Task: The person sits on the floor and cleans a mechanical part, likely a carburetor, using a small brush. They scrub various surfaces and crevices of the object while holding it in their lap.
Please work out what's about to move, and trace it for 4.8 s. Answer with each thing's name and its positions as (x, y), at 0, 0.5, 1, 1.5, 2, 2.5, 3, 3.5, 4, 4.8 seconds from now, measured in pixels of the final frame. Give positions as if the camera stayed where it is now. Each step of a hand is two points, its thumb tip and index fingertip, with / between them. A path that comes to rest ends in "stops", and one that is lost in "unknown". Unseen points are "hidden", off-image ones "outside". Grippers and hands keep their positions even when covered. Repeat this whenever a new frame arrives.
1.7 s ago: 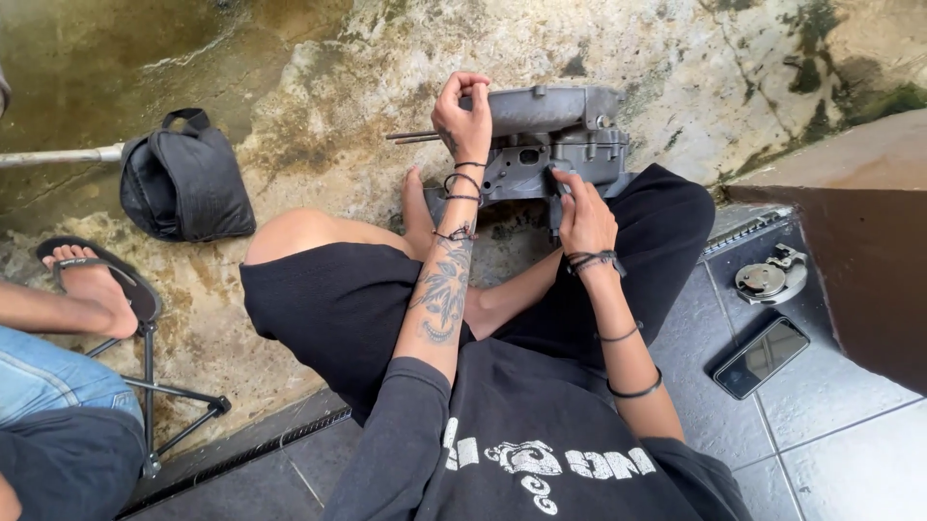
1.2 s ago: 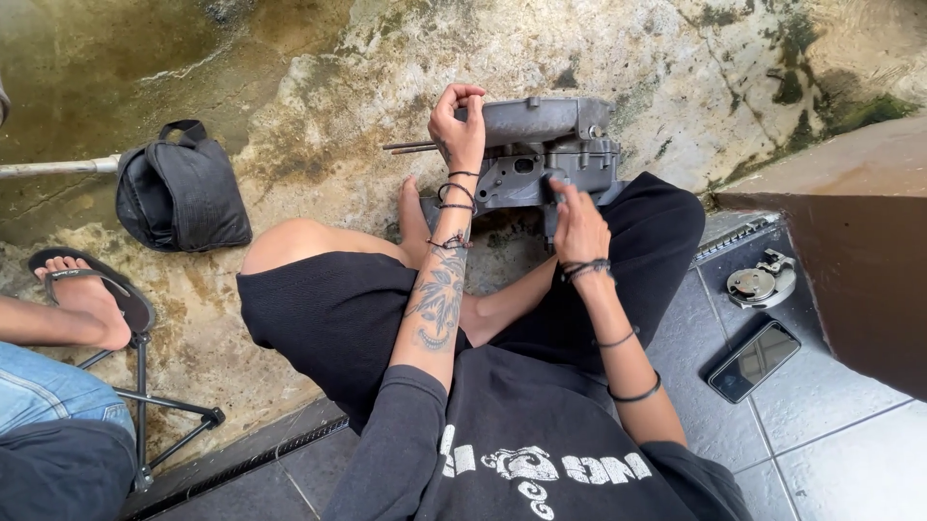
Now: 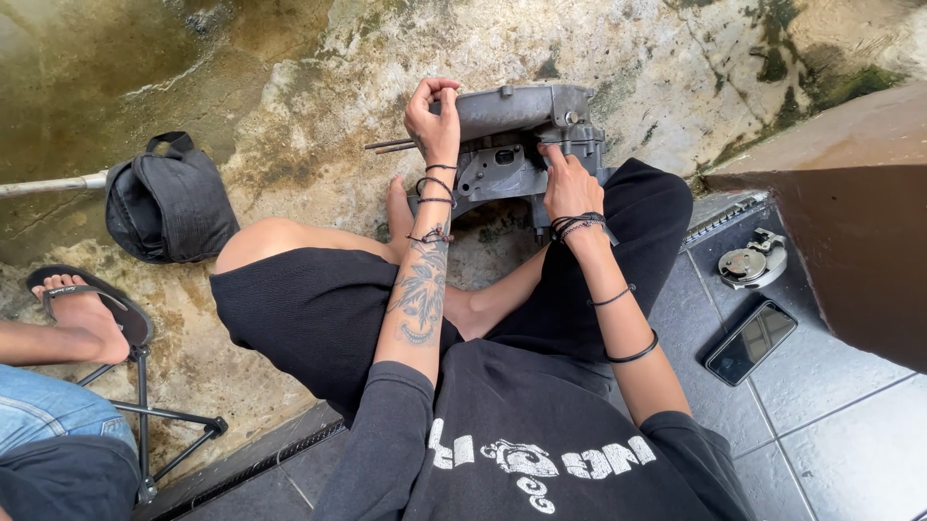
small black brush: (550, 164) (544, 190) (533, 201) (552, 193) (557, 176) (539, 180) (542, 192) (534, 195) (547, 180) (534, 184)
left hand: (445, 91)/(458, 91) (445, 90)/(457, 91) (445, 92)/(458, 93) (446, 91)/(461, 91) (448, 88)/(466, 88) (461, 86)/(451, 84) (461, 84)/(451, 83) (462, 88)/(453, 84) stops
right hand: (552, 169)/(545, 151) (545, 188)/(545, 178) (538, 203)/(528, 182) (556, 191)/(552, 175) (568, 184)/(558, 162) (544, 181)/(536, 165) (550, 195)/(538, 175) (540, 198)/(531, 177) (555, 187)/(542, 164) (547, 187)/(535, 167)

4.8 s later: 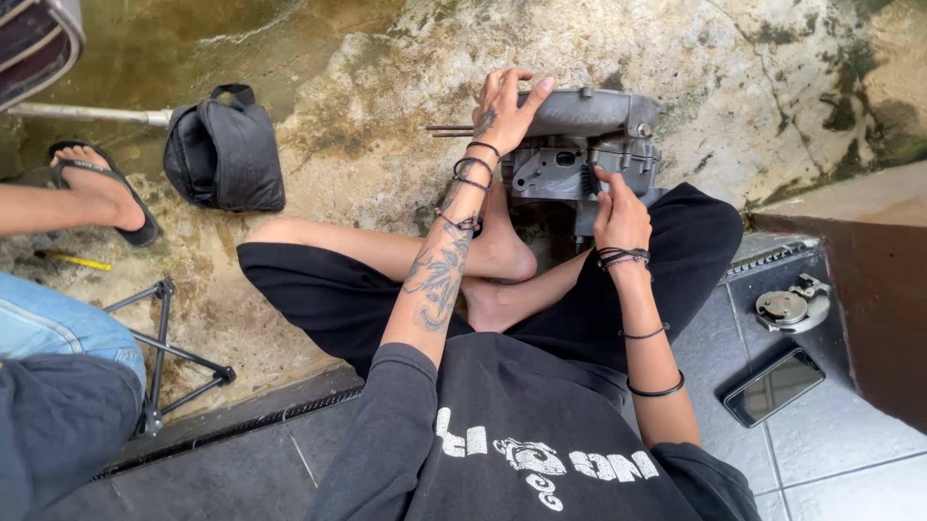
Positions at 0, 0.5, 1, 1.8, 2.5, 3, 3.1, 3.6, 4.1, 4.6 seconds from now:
small black brush: (594, 187) (600, 196) (604, 196) (607, 195) (612, 176) (614, 211) (620, 204) (746, 254) (717, 250) (616, 213)
left hand: (546, 84)/(532, 78) (547, 75)/(539, 75) (544, 74)/(529, 72) (543, 80)/(524, 76) (542, 79)/(519, 76) (543, 74)/(517, 58) (537, 69)/(523, 43) (541, 82)/(520, 57) (540, 81)/(518, 51) (559, 96)/(527, 97)
right hand: (607, 192)/(597, 170) (612, 206)/(602, 185) (613, 205)/(606, 182) (617, 203)/(612, 182) (620, 185)/(618, 164) (623, 214)/(610, 188) (631, 209)/(625, 177) (762, 232)/(788, 186) (729, 227)/(748, 189) (622, 212)/(635, 183)

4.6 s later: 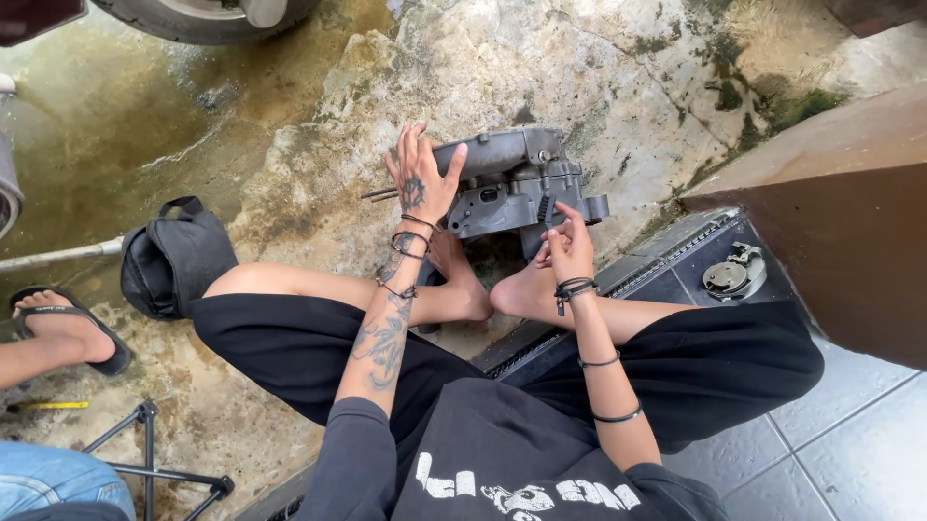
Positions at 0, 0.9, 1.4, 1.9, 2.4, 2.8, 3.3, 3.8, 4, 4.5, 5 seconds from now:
small black brush: (550, 232) (540, 220) (545, 236) (542, 221) (541, 213) (543, 195) (575, 198) (554, 196) (563, 184) (562, 193) (576, 211)
left hand: (463, 146)/(439, 152) (486, 142)/(465, 129) (480, 134)/(455, 121) (477, 132)/(453, 120) (480, 136)/(456, 123) (478, 131)/(454, 121) (475, 127)/(450, 117) (474, 129)/(453, 123) (482, 137)/(458, 135) (486, 140)/(459, 152) (463, 132)/(464, 148)
right hand: (556, 230)/(559, 202) (549, 225)/(544, 200) (557, 233)/(544, 214) (551, 226)/(542, 207) (550, 222)/(538, 202) (549, 204)/(539, 185) (582, 204)/(575, 183) (556, 205)/(555, 183) (563, 195)/(563, 173) (560, 203)/(564, 184) (574, 210)/(573, 193)

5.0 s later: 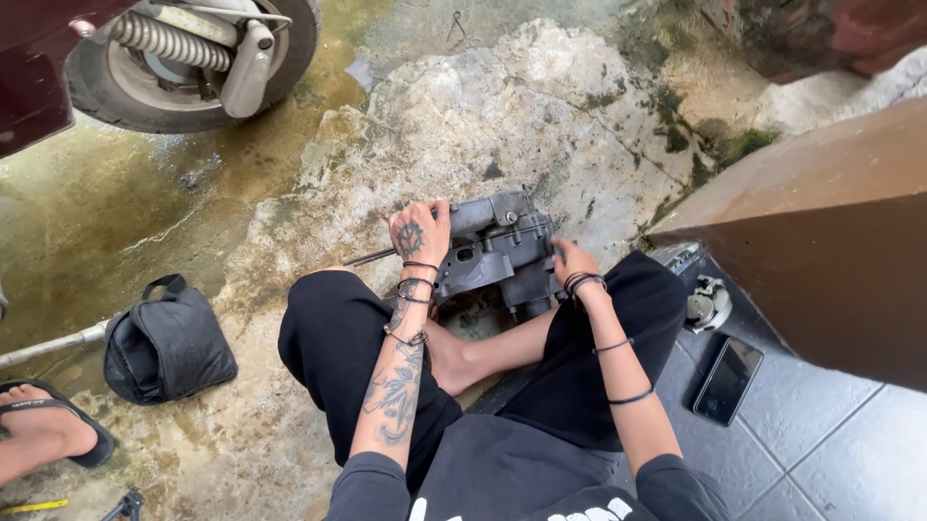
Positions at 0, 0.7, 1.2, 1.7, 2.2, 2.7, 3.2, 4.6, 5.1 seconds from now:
gray metal engine casing: (482, 247) (485, 241) (485, 238) (482, 236) (489, 237) (495, 240) (500, 236) (507, 222) (506, 221)
small black brush: (553, 258) (546, 255) (537, 258) (546, 264) (529, 252) (570, 228) (568, 200) (576, 225) (569, 206)
left hand: (440, 200)/(442, 213) (432, 205)/(447, 198) stops
right hand: (551, 257)/(549, 241) (544, 260)/(544, 242) (541, 269)/(539, 246) (549, 271)/(548, 252) (530, 263)/(527, 240) (549, 216)/(544, 213) (545, 211)/(536, 215) (556, 215)/(553, 212) (548, 207)/(541, 204)

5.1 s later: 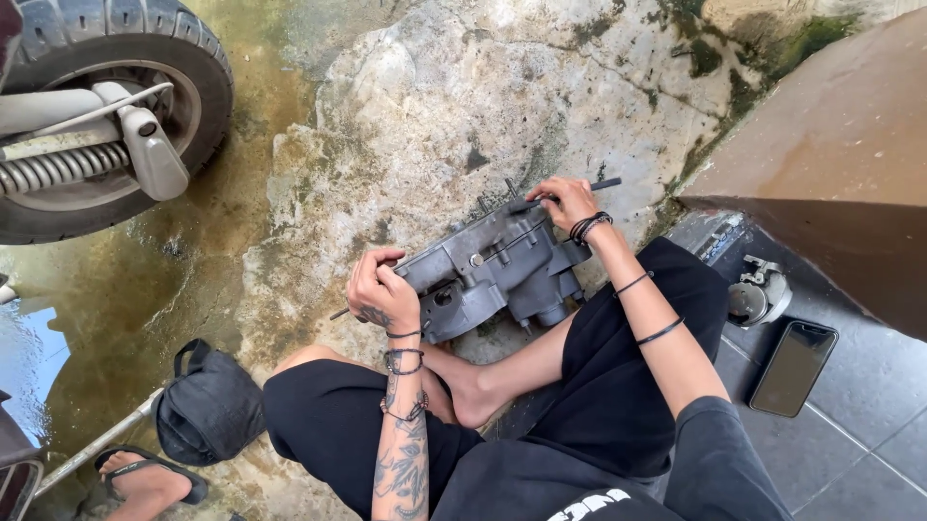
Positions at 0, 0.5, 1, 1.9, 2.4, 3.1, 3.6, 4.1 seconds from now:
gray metal engine casing: (477, 271) (476, 272) (475, 273) (475, 272) (475, 276) (458, 303) stops
small black brush: (565, 195) (577, 193) (558, 201) (561, 197) (589, 195) (551, 253) (555, 265) (553, 268)
right hand: (540, 201)/(530, 200) (557, 197)/(547, 193) (536, 207)/(527, 205) (533, 208)/(531, 204) (550, 200)/(552, 198) (549, 262)/(549, 246) (555, 275)/(558, 251) (554, 280)/(554, 254)

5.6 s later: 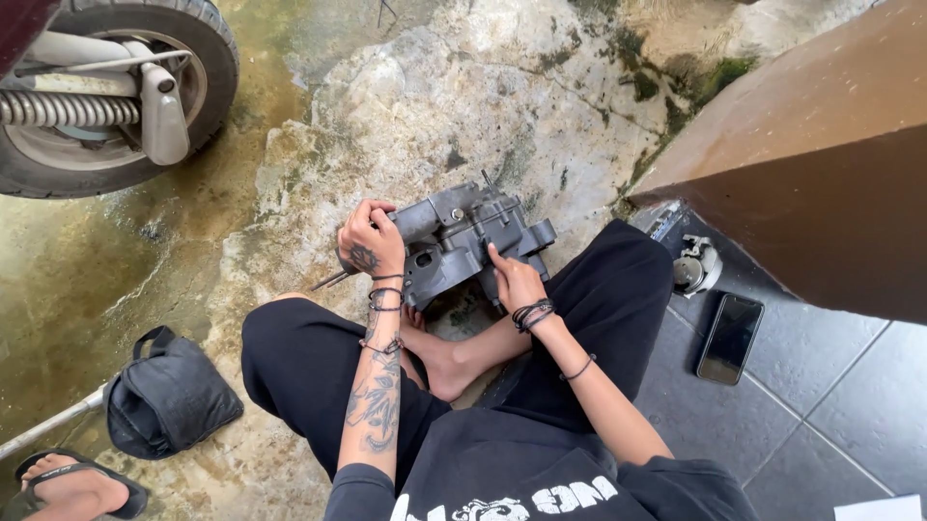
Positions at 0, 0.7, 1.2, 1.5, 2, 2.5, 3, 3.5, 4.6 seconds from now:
small black brush: (492, 263) (501, 254) (498, 252) (497, 247) (499, 244) (500, 238) (482, 245) (484, 244) (496, 245)
right hand: (500, 271)/(489, 247) (504, 264)/(499, 241) (501, 259)/(492, 235) (500, 255)/(491, 233) (500, 256)/(500, 248) (503, 243)/(493, 223) (488, 261)/(480, 241) (493, 256)/(484, 239) (500, 251)/(497, 249)

